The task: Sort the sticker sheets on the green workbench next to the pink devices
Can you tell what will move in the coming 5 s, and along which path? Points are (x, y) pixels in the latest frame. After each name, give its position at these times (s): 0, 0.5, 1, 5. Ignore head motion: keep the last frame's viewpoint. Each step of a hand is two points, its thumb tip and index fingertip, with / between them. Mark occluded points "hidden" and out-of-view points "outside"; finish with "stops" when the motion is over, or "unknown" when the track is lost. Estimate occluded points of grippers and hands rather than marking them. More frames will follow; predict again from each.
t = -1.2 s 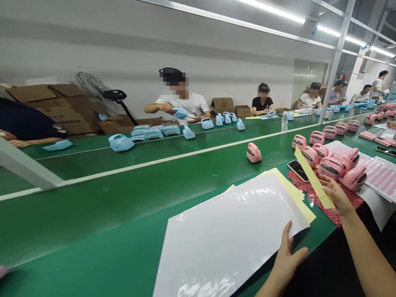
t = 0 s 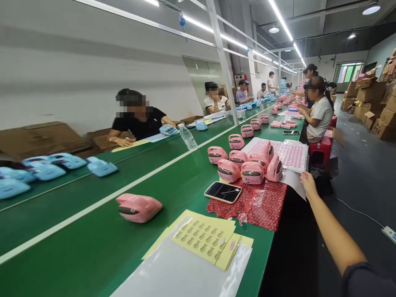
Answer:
right hand: (297, 175)/(297, 172) (304, 164)/(303, 165) (295, 157)/(293, 157) unknown

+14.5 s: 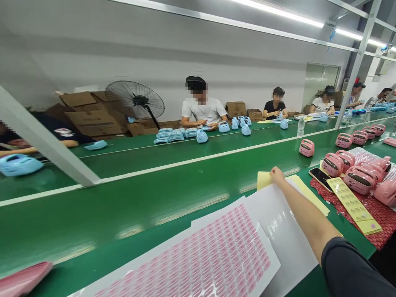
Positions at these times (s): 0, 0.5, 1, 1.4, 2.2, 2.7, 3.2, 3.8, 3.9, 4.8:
large glossy white backing sheet: (286, 239) (286, 239) (286, 239) (286, 239) (282, 214) (281, 212) (277, 214) (275, 215) stops
blank yellow backing sheet: (265, 180) (314, 171) (292, 234) (278, 213) stops
bunch of blank yellow backing sheets: (309, 195) (309, 195) (309, 195) (309, 195) (309, 195) (309, 195) (305, 203) (305, 200) (305, 199) (311, 195)
right hand: (269, 173)/(271, 173) (312, 160)/(309, 158) (287, 207)/(288, 204) (330, 217)/(329, 215) (331, 220)/(331, 219) (306, 234)/(289, 239) (303, 206)/(314, 189) (303, 204)/(314, 190) (302, 204)/(314, 190) (306, 197)/(309, 189)

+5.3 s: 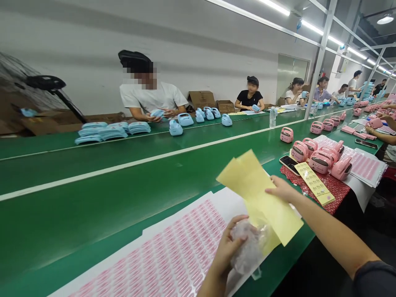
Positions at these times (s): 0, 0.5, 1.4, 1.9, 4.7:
large glossy white backing sheet: (229, 206) (229, 206) (256, 200) (278, 194) (360, 245)
bunch of blank yellow backing sheets: (261, 195) (273, 219) (286, 238) hidden outside
crumpled clear plastic wrap: (249, 246) (269, 218) (265, 225) hidden hidden
left hand: (248, 234)/(248, 217) (268, 215)/(267, 206) (270, 225)/(266, 219) (259, 215)/(259, 210) (340, 266)/(330, 256)
right hand: (266, 191)/(265, 183) (278, 189)/(281, 189) (266, 217)/(264, 205) (295, 179)/(289, 171) outside/(359, 275)

